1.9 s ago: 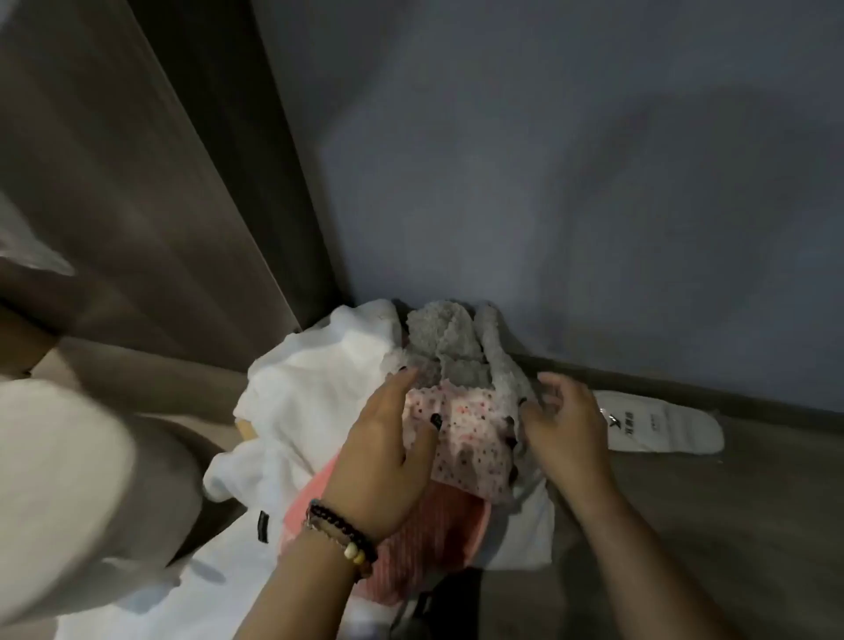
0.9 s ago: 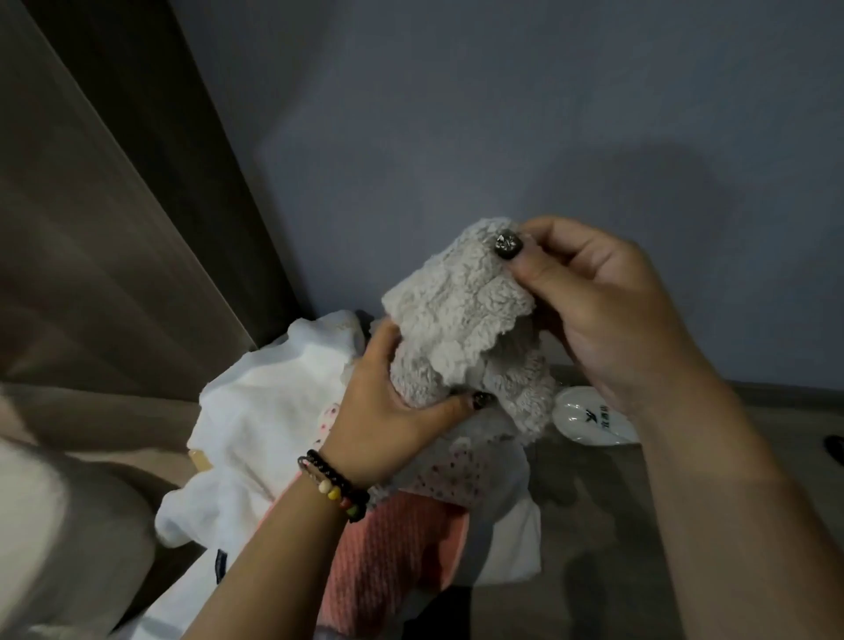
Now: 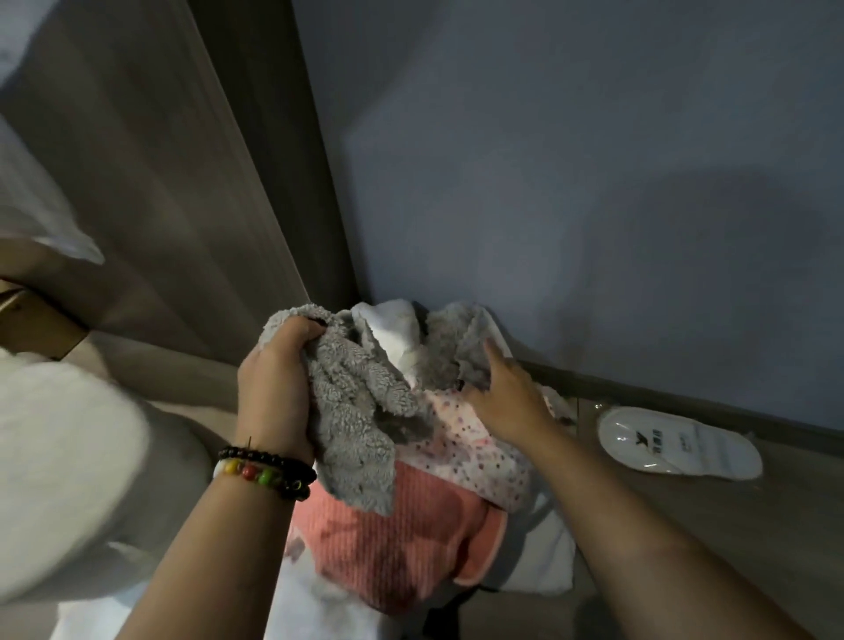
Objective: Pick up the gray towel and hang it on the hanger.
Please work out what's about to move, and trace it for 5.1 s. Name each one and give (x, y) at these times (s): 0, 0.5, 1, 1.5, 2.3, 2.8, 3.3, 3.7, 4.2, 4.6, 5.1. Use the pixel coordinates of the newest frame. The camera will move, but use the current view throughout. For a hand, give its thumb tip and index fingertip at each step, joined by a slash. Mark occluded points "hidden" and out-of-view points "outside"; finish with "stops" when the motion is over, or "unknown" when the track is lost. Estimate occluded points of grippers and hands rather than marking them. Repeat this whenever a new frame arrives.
gray fluffy towel: (350, 402) (391, 360) (382, 272) hidden hidden hidden hidden hidden hidden hidden hidden
gray fluffy towel: (455, 346) (505, 309) hidden hidden hidden hidden hidden hidden hidden hidden hidden
left hand: (325, 324)/(335, 319) (367, 296)/(336, 289) (382, 193)/(356, 182) unknown
right hand: (463, 385)/(480, 347) (549, 311)/(546, 328) (692, 90)/(704, 125) unknown

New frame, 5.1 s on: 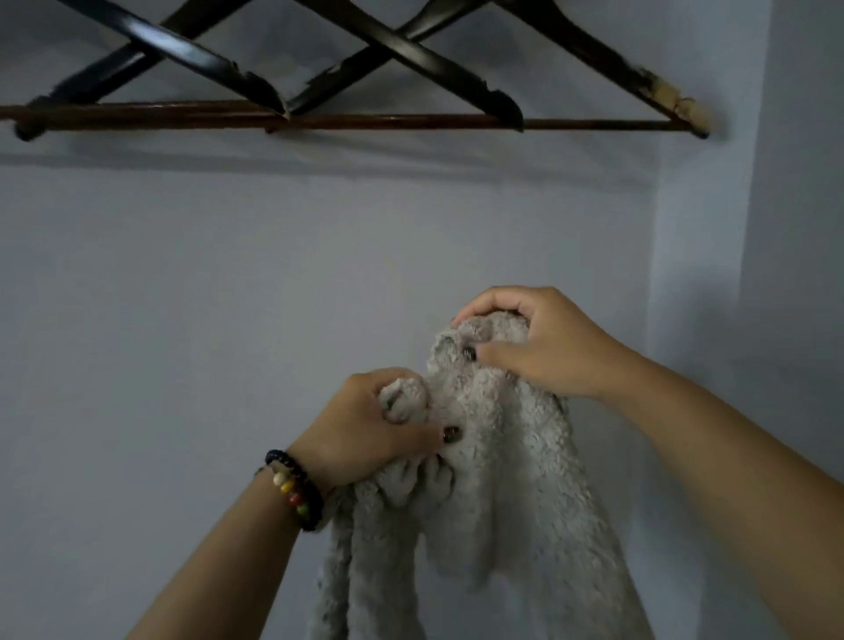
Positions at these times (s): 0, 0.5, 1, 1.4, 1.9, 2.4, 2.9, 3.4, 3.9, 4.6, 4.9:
gray fluffy towel: (382, 521) (394, 574) (393, 585) (392, 637) outside outside outside outside outside outside outside
gray fluffy towel: (521, 475) (532, 464) (531, 500) (517, 559) (485, 597) (481, 590) (478, 622) (396, 611) (427, 619) (546, 639) outside
left hand: (452, 425)/(422, 418) (436, 493)/(443, 491) (406, 488)/(401, 494) (406, 486)/(423, 500) (419, 507)/(432, 500) (423, 498)/(439, 487) (439, 529)/(436, 514) (330, 501)/(325, 509) (336, 492)/(337, 498) (463, 509)/(438, 512) (521, 544)/(503, 550)
right hand: (465, 350)/(451, 322) (528, 312)/(520, 311) (586, 343)/(626, 379) (546, 457)/(521, 450) (475, 490)/(461, 493) (439, 501)/(446, 484) (430, 481)/(447, 484) (441, 541)/(463, 542) (459, 481)/(457, 470) (585, 459)/(586, 448) (637, 457)/(648, 462)

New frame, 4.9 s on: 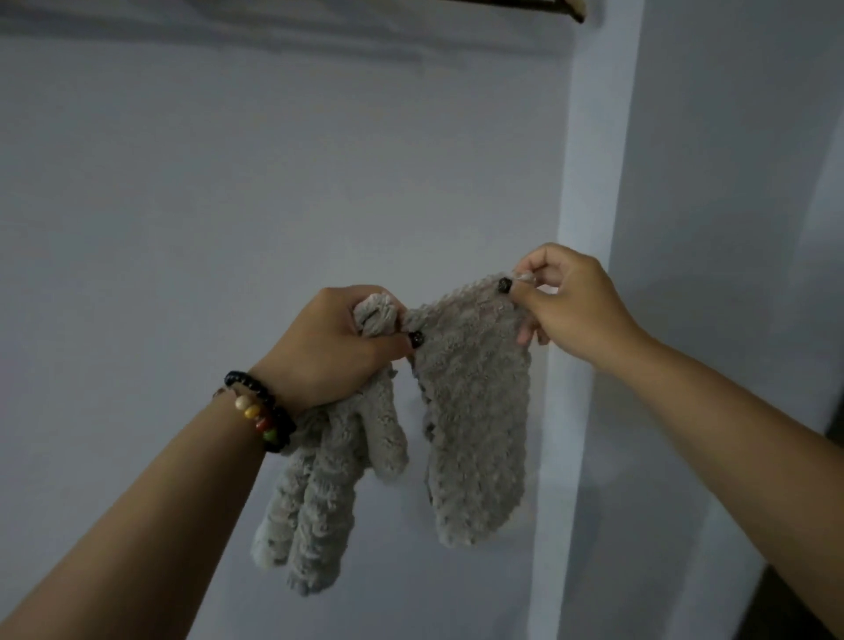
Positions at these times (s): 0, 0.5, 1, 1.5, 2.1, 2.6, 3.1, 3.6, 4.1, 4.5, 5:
gray fluffy towel: (330, 462) (330, 535) (292, 560) (432, 248) (372, 101) (279, 125) (239, 132) (343, 139) (407, 173) (425, 193) (387, 223)
gray fluffy towel: (475, 402) (451, 423) (463, 471) (552, 149) (488, 15) (477, 77) (495, 77) (515, 80) (515, 72) (491, 83) (452, 62)
dark wooden hanger with chipped ends: (541, 5) (541, 5) (541, 5) (541, 5) (541, 5) outside outside outside outside outside outside
left hand: (416, 328)/(404, 335) (371, 320)/(351, 334) (356, 286)/(357, 313) (468, 26)/(469, 21) outside outside outside outside (436, 3)/outside (431, 41)/(430, 48) (415, 80)/(419, 85)
right hand: (512, 279)/(518, 280) (515, 319)/(508, 311) (561, 253)/(549, 263) (556, 136)/(596, 6) (474, 24)/outside (451, 51)/outside outside outside outside (561, 80)/(559, 43) (504, 98)/(519, 81)

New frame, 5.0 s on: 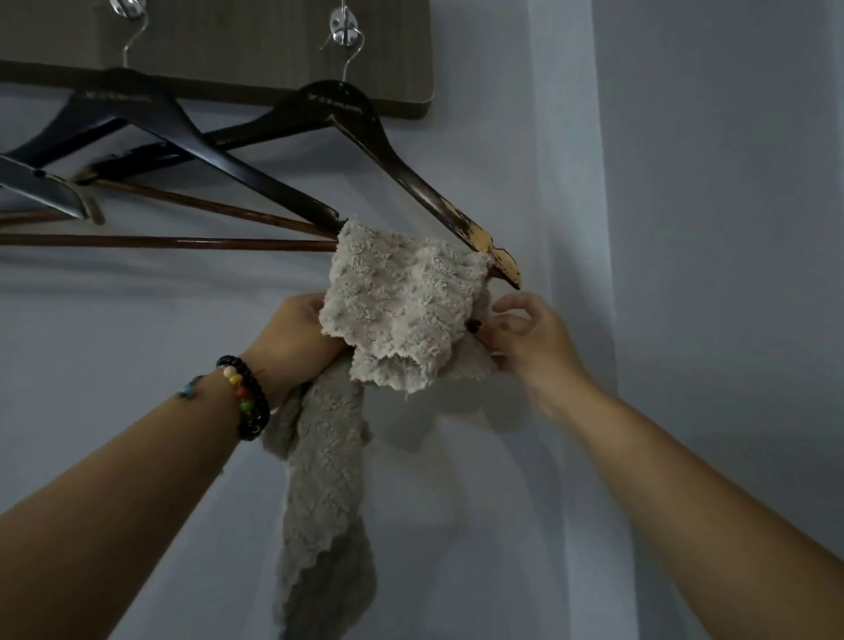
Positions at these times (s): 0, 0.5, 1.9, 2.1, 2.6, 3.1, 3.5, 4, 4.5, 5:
gray fluffy towel: (323, 488) (298, 508) (373, 426) (365, 429) (320, 440) (319, 423) (319, 413) (232, 426) (209, 450) (260, 442)
gray fluffy towel: (406, 306) (391, 311) (451, 304) (437, 306) (425, 308) (435, 306) (429, 312) (467, 278) (500, 269) (448, 279)
dark wooden hanger with chipped ends: (327, 165) (327, 165) (327, 165) (327, 165) (327, 165) (338, 171) (334, 168) (355, 120) (399, 97) (344, 116)
black wooden hanger: (121, 161) (121, 161) (121, 161) (121, 161) (121, 161) (121, 161) (132, 161) (73, 160) (66, 172) (100, 156)
left hand: (370, 317)/(372, 325) (352, 319)/(362, 316) (409, 253)/(410, 272) (396, 261)/(400, 286) (387, 283)/(387, 301) (351, 241)/(365, 261) (277, 225)/(310, 244) (175, 238)/(207, 263) (153, 257)/(174, 275) (238, 239)/(254, 263)
right hand: (474, 328)/(488, 313) (436, 294)/(442, 340) (470, 250)/(466, 261) (462, 268)/(460, 275) (453, 274)/(452, 292) (464, 204)/(492, 158) (402, 176)/(419, 178) (434, 136)/(438, 138) (481, 124)/(487, 141) (423, 129)/(417, 139)

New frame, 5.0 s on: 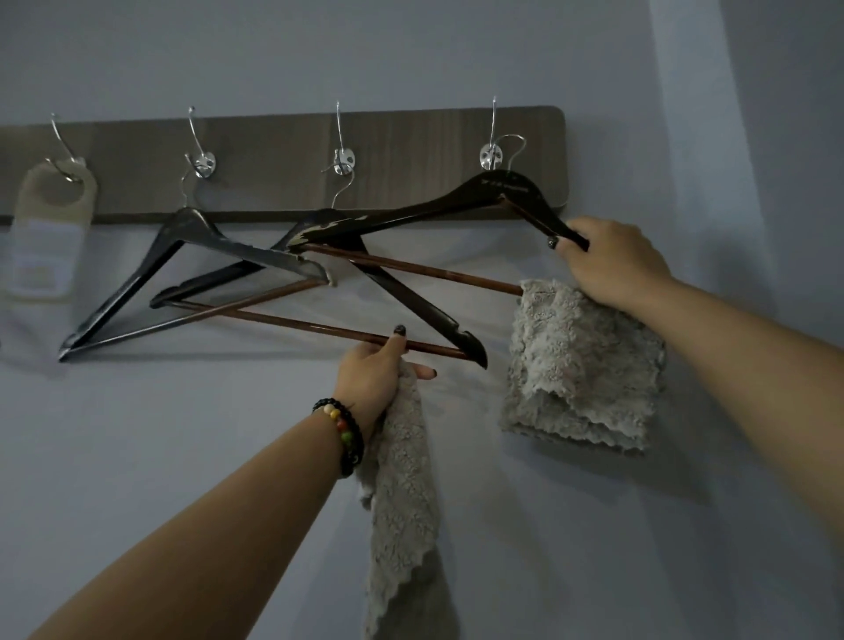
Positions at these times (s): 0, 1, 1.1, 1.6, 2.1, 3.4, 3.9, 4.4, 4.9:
gray fluffy towel: (402, 508) outside outside outside outside hidden hidden hidden hidden
gray fluffy towel: (583, 367) (567, 428) stops
dark wooden hanger with chipped ends: (491, 231) (480, 265) stops
left hand: (402, 329)/(410, 348) (475, 435)/(483, 456) (494, 479)/(498, 494) outside outside unknown
right hand: (560, 234)/(553, 241) (619, 526)/(615, 521) (628, 626)/(603, 602) outside outside unknown

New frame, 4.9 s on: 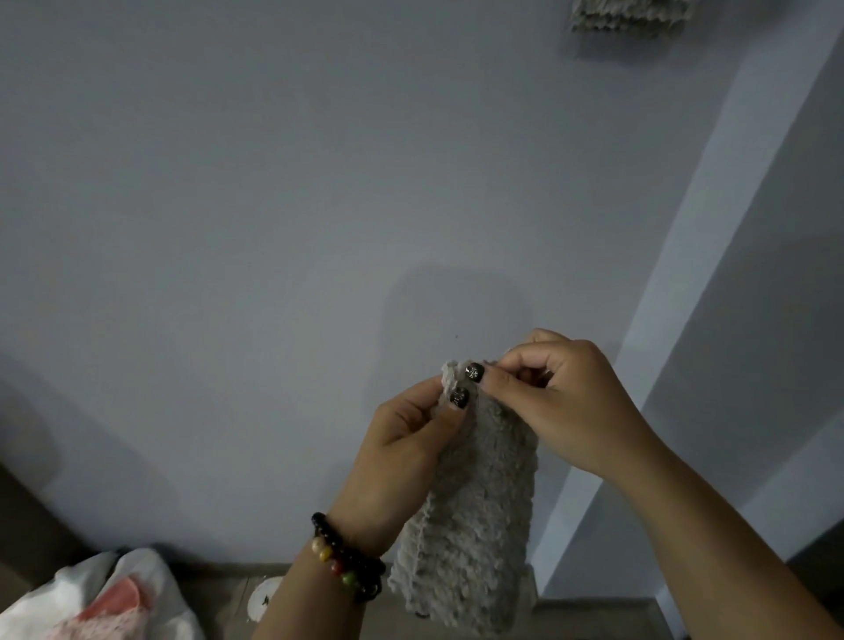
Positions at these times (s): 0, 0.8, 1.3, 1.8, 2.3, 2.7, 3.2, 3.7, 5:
gray fluffy towel: (472, 508) (428, 379) (438, 215) (432, 29) outside outside outside outside outside
left hand: (461, 394)/(487, 380) (372, 252)/(403, 251) (373, 42)/(333, 101) outside outside outside outside outside outside
right hand: (474, 369)/(486, 393) (483, 291)/(483, 283) (513, 84)/(508, 85) (453, 24)/outside outside outside outside outside outside

